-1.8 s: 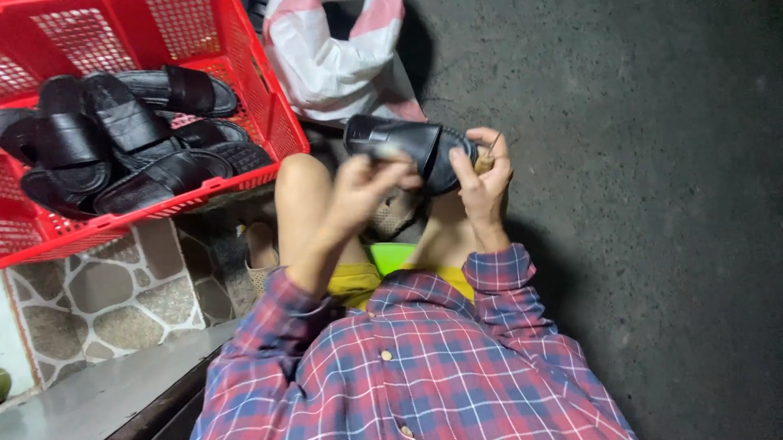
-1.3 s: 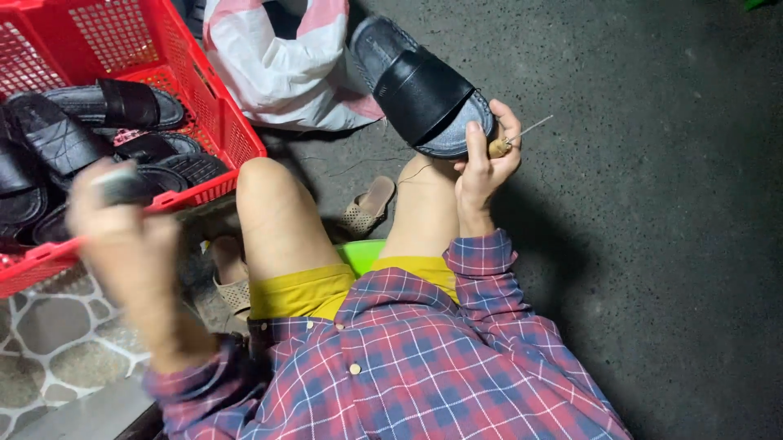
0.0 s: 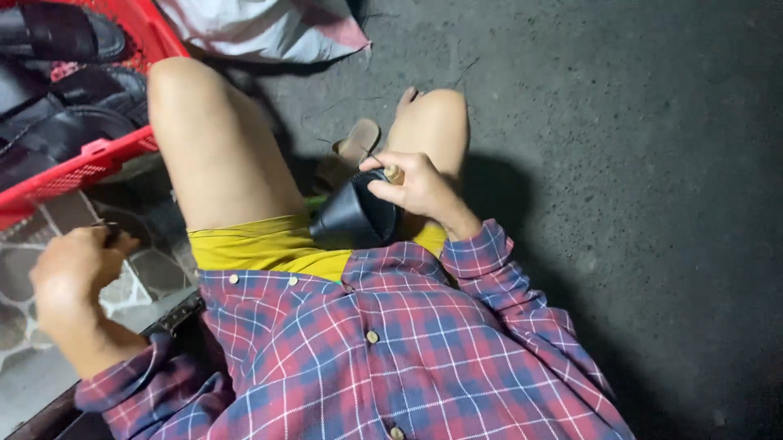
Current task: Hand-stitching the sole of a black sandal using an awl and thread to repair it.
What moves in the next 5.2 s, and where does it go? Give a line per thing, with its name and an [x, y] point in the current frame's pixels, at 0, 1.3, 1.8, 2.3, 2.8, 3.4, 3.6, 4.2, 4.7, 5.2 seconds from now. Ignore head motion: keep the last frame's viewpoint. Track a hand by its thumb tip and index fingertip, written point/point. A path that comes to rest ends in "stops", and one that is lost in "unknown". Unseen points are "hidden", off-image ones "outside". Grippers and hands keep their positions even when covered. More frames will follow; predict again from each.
black slide sandal: [357, 210] [333, 184] [332, 170] [327, 171] [317, 182] [313, 179] [309, 179] [320, 181] [329, 182] [332, 182]
wooden-handled awl: [391, 172] [361, 166] [364, 162] [395, 170] [382, 186] [380, 181] [376, 178] [382, 175] [390, 172] [390, 172]
black stitching thread: [354, 125] [354, 125] [354, 125] [222, 202] [289, 194] [303, 194] stops
left hand: [133, 240]/[120, 241] [344, 232]/[333, 152] [332, 221]/[326, 222] [336, 220]/[308, 215] [249, 210]/[232, 221] [340, 160]/[324, 148] [334, 164]/[319, 148] [344, 162]/[324, 148] [355, 157]/[334, 145] [361, 156]/[338, 145]
right hand: [373, 185]/[362, 169] [338, 165]/[338, 121] [336, 156]/[337, 119] [385, 174]/[374, 149] [376, 191]/[355, 170] [376, 186]/[356, 170] [377, 186]/[348, 168] [380, 181]/[348, 165] [397, 178]/[361, 164] [391, 179]/[365, 171]

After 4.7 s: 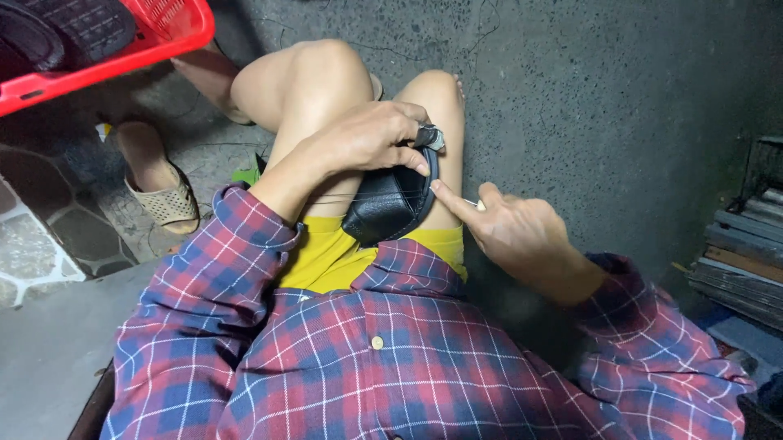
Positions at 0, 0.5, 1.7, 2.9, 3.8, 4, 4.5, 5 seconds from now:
black slide sandal: [391, 196] [390, 194] [403, 183] [409, 194] [402, 188] [402, 188] [402, 188] [402, 197]
wooden-handled awl: [472, 203] [465, 198] [453, 198] [506, 216] [446, 240] [437, 221] [734, 199] [465, 193]
black stitching thread: [345, 197] [345, 197] [286, 206] [446, 200] [300, 181] [298, 181] [444, 184] [304, 169]
left hand: [429, 175]/[399, 151] [433, 172]/[400, 149] [406, 213]/[404, 214] [398, 168]/[386, 164] [404, 211]/[396, 214] [400, 202]/[397, 206] [386, 179]/[390, 174] [410, 203]/[405, 202]
right hand: [477, 210]/[437, 186] [461, 203]/[435, 191] [446, 209]/[433, 197] [520, 237]/[492, 208] [421, 237]/[427, 235] [438, 229]/[431, 221] [766, 165]/[768, 153] [437, 204]/[444, 169]

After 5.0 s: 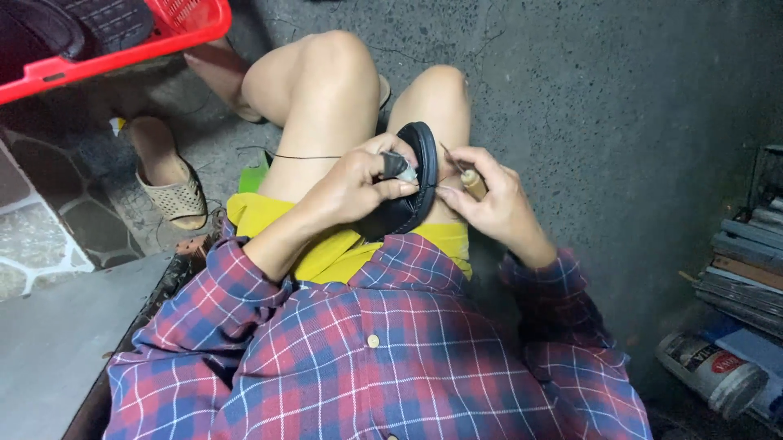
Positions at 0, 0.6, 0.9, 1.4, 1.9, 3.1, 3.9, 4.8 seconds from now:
wooden-handled awl: [471, 181] [476, 170] [476, 177] [482, 179] [474, 189] [469, 179] [468, 185] [513, 193]
black stitching thread: [312, 156] [421, 116] [414, 121] [341, 142] [296, 90] [296, 90] [312, 147] [330, 144]
left hand: [416, 189]/[412, 188] [459, 6]/[463, 19] [439, 34]/[436, 56] [136, 48]/[162, 65] [429, 159]/[407, 135] [439, 153]/[413, 143] [413, 186]/[419, 189] [422, 169]/[428, 139]
right hand: [443, 192]/[450, 157] [442, 183]/[444, 188] [443, 193]/[446, 199] [480, 189]/[460, 160] [476, 196]/[446, 177] [469, 184]/[447, 175] [460, 192]/[442, 180] [534, 211]/[499, 185]

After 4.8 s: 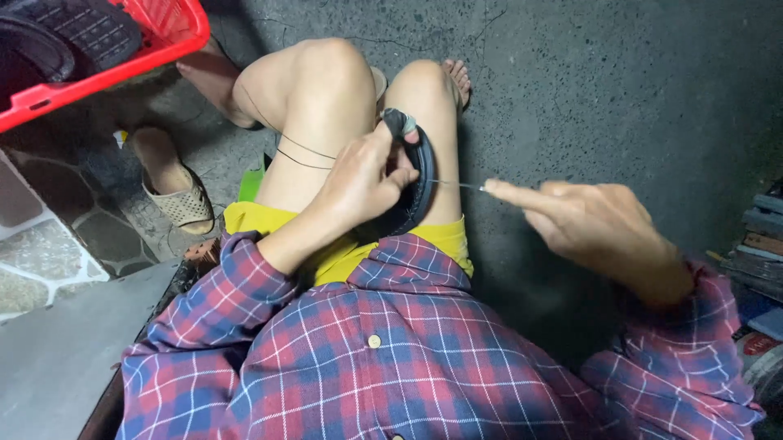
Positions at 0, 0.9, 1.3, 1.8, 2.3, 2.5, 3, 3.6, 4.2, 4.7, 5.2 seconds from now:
wooden-handled awl: [504, 192] [446, 224] [441, 214] [755, 159] [466, 172] [473, 169] [466, 159] [480, 157] [464, 184] [474, 181] [465, 174]
black stitching thread: [312, 153] [303, 134] [304, 132] [301, 127] [308, 131] [384, 130] [410, 109] [321, 140] [277, 103] stops
left hand: [409, 171]/[412, 141] [422, 198]/[398, 202] [402, 179]/[390, 189] [390, 179]/[393, 172] [402, 189]/[404, 186] [363, 115]/[374, 127] [441, 6]/[445, 21] [238, 100]/[249, 111] [409, 161]/[391, 142] [425, 156]/[393, 145] [430, 149]/[401, 143]
right hand: [527, 210]/[490, 185] [415, 226]/[417, 219] [442, 221]/[436, 211] outside [435, 180]/[435, 169] [440, 192]/[440, 186] [431, 179]/[434, 177] [484, 171]/[463, 136] [465, 193]/[434, 173] [478, 188]/[440, 173] [467, 182]/[438, 174]

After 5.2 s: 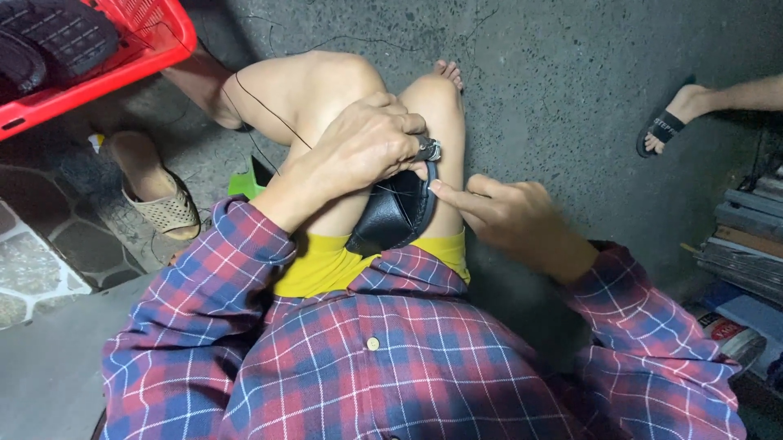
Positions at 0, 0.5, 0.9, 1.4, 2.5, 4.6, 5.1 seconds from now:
wooden-handled awl: [465, 194] [460, 198] [456, 197] [460, 196] [515, 201] hidden [463, 192]
black stitching thread: [276, 117] [276, 117] [279, 148] [267, 162] [305, 176] [447, 185] [427, 133]
left hand: [430, 169]/[400, 161] [416, 169]/[397, 156] [376, 215]/[369, 216] [355, 203]/[358, 196] [399, 174]/[403, 152] [390, 192]/[394, 175] [389, 190]/[397, 182]
right hand: [467, 202]/[439, 195] [451, 205]/[439, 196] [450, 209]/[436, 198] [452, 208]/[435, 191] [536, 220]/[504, 200] unknown

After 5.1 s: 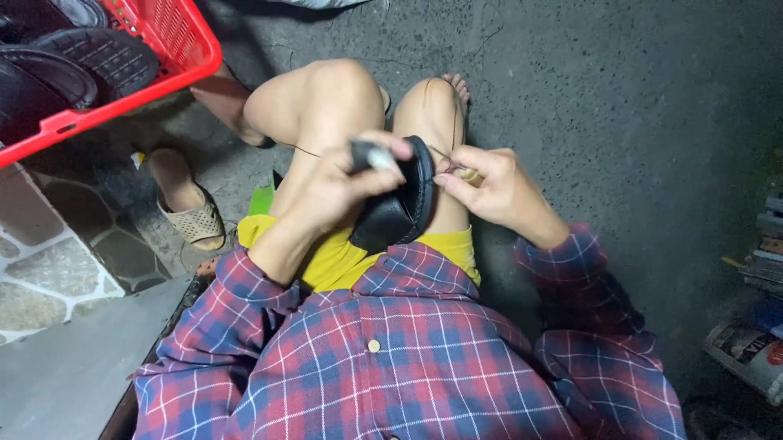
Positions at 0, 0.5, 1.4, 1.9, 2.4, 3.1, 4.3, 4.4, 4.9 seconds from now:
black slide sandal: [398, 199] [398, 199] [415, 207] [373, 192] [391, 176] [403, 182] [414, 174] [411, 171] [407, 161]
wooden-handled awl: [466, 175] [463, 158] [478, 200] [449, 198] [441, 180] [497, 190] [461, 198] [460, 196] [462, 190]
black stitching thread: [431, 122] [433, 114] [487, 167] [234, 349] [310, 168] [291, 231] [285, 133] stops
left hand: [392, 170]/[400, 164] [427, 8]/[431, 18] [407, 254]/[404, 245] [356, 276]/[351, 277] [255, 174]/[256, 183] [435, 223]/[445, 206] [414, 210]/[416, 144] [420, 209]/[406, 162] [416, 197]/[414, 141]
right hand: [438, 179]/[444, 177] [432, 178]/[443, 180] [460, 196]/[470, 158] [433, 194]/[450, 153] [419, 181]/[433, 142] [456, 188]/[472, 137] [460, 204]/[433, 180] [461, 204]/[433, 180] [460, 197]/[428, 175]

